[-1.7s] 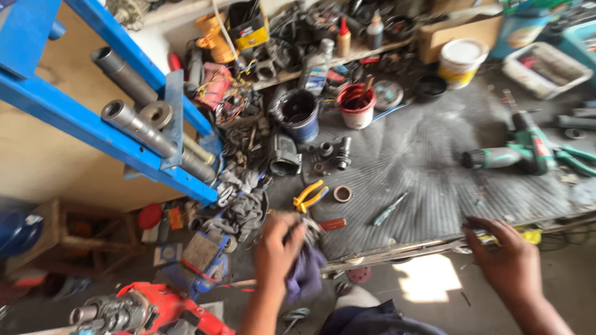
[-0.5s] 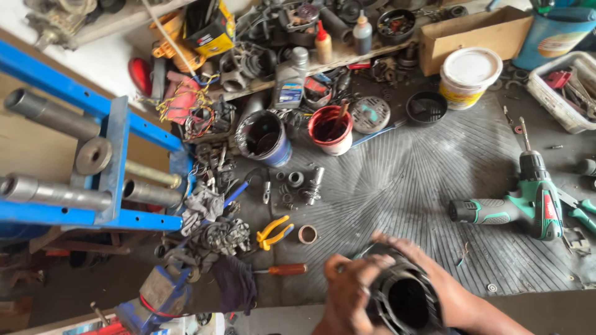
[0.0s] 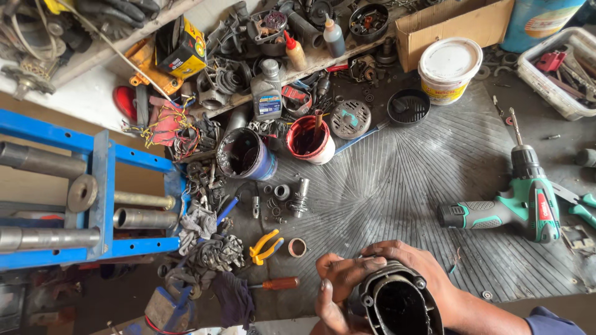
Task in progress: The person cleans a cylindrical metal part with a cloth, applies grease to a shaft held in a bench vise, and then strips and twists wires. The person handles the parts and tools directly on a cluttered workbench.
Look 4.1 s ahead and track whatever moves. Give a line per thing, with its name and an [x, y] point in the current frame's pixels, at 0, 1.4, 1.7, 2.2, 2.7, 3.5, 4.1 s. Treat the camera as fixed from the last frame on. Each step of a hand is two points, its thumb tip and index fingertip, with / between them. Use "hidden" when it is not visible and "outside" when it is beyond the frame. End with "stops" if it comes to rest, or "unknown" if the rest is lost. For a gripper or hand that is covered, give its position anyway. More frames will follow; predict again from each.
black plastic tool housing: [395, 300] [394, 303] [389, 302] [387, 301] [356, 251] [380, 213] [395, 194]
left hand: [380, 332]/[324, 278] [375, 292]/[328, 266] outside/[334, 271] outside/[333, 266] [327, 271]/[302, 226] [328, 241]/[344, 222] [280, 244]/[282, 229]
right hand: [379, 294]/[372, 252] [379, 303]/[376, 245] [378, 298]/[372, 250] [379, 295]/[378, 244] [375, 296]/[372, 235] [372, 250]/[384, 198] [365, 194]/[382, 167]

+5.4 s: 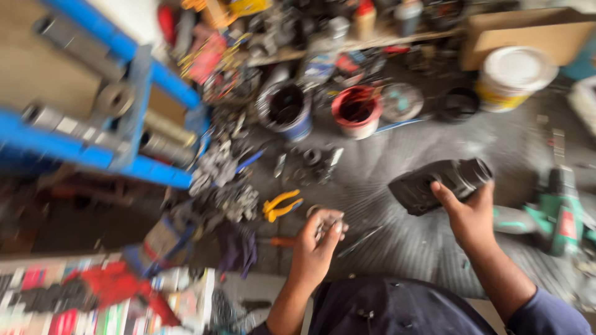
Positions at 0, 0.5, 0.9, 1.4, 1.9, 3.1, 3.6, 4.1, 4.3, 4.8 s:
black plastic tool housing: [438, 184] [418, 187] [415, 193] [412, 195] [404, 192] [468, 151] stops
black plastic tool housing: hidden hidden hidden hidden hidden outside outside outside outside [369, 249]
left hand: [340, 225]/[342, 217] [290, 265]/[289, 255] [285, 287]/[284, 276] [335, 283]/[337, 272] [326, 306]/[327, 291] [360, 232]/[359, 216] [350, 248]/[350, 235] [339, 246]/[341, 235] [324, 242]/[326, 232] [330, 278]/[331, 243]
right hand: [437, 185]/[461, 167] [414, 189]/[430, 165] [417, 193]/[429, 168] [405, 200]/[431, 171] [395, 201]/[418, 165] outside unknown

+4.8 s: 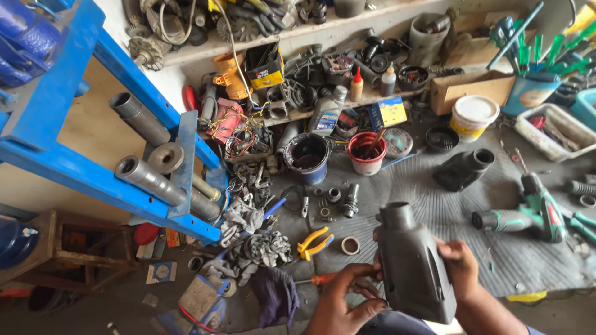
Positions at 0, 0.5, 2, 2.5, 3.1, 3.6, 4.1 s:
black plastic tool housing: [413, 263] [369, 277] [380, 274] [441, 229] stops
dirty grey rag: [265, 248] [265, 248] [265, 248] [265, 248] [248, 238] [433, 278] [477, 248]
left hand: [381, 304]/[372, 269] [360, 320]/[351, 261] [376, 306]/[358, 257] [322, 269]/[316, 251] [241, 249]/[238, 248] [405, 265]/[428, 256] [475, 249]/[441, 228]
right hand: [445, 247]/[390, 234] [375, 309]/[382, 244] [385, 306]/[392, 249] [434, 246]/[457, 211] [453, 258]/[489, 230] [421, 286]/[424, 268] [493, 251]/[468, 231]

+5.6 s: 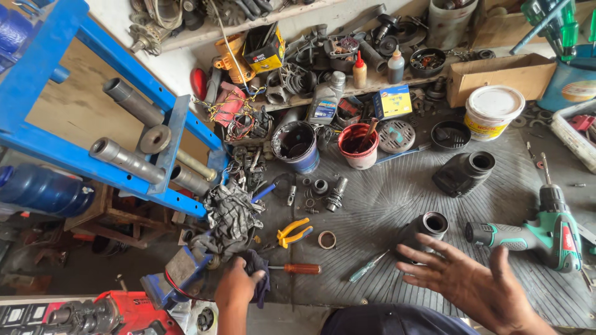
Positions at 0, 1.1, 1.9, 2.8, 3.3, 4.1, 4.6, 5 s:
purple cloth: [255, 274] [333, 276] [309, 305] [307, 287] [281, 324] [295, 305] [283, 280] [322, 286]
geared metal cylinder: [336, 194] [336, 194] [336, 194] [336, 194] [336, 194] [340, 200] [315, 209] [297, 259]
left hand: [259, 270]/[241, 263] [293, 301]/[285, 254] [282, 309]/[277, 285] [273, 317]/[263, 298] [252, 320]/[262, 317] [283, 301]/[291, 286] [282, 257]/[298, 234] [312, 287]/[315, 263]
right hand: [504, 246]/[413, 237] [336, 286]/[333, 277] [321, 299]/[310, 275] [319, 288]/[316, 269] [358, 187]/[350, 180] [361, 205]/[361, 189] [339, 216]/[342, 197] [306, 277]/[310, 247]

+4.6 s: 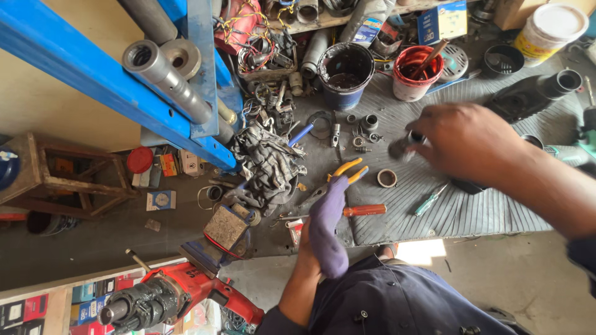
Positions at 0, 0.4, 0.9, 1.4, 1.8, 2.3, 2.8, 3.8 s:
purple cloth: [328, 228] [376, 228] [380, 238] [425, 246] [426, 259] [442, 251] [450, 241] [461, 247]
geared metal cylinder: [406, 144] [393, 201] [374, 209] [401, 239] [392, 241] [420, 238] [434, 226] hidden
left hand: [339, 204]/[344, 179] [385, 228]/[380, 205] [364, 215]/[380, 203] [411, 261]/[399, 224] [400, 247]/[387, 226] [430, 238]/[413, 233] [437, 213]/[424, 219] [452, 239]/[449, 235]
right hand: [412, 152]/[409, 132] [395, 219]/[390, 188] [407, 246]/[398, 228] [417, 238]/[400, 231] [396, 250]/[396, 228] [425, 222]/[421, 211] [439, 225]/[446, 206] [437, 222]/[429, 211]

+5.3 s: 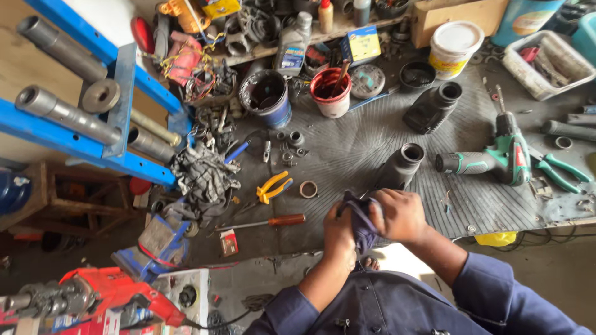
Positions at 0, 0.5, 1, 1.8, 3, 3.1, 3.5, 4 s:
purple cloth: [361, 221] [360, 222] [365, 238] [329, 235] [315, 244] [308, 241] [287, 253] [289, 256]
geared metal cylinder: hidden hidden [383, 224] [355, 213] [290, 230] [277, 226] [267, 225] [288, 232]
left hand: [354, 204]/[353, 204] [354, 216]/[351, 212] [355, 230]/[358, 220] [309, 223]/[315, 206] [266, 230]/[287, 211] [257, 235]/[290, 213] [242, 267]/[284, 219] [289, 244]/[290, 219]
right hand: [369, 202]/[370, 198] [366, 201]/[366, 210] [399, 212]/[386, 205] [375, 192]/[344, 206] [356, 231]/[339, 228] [358, 229]/[327, 228] [299, 305]/[310, 263] [295, 315]/[309, 269]

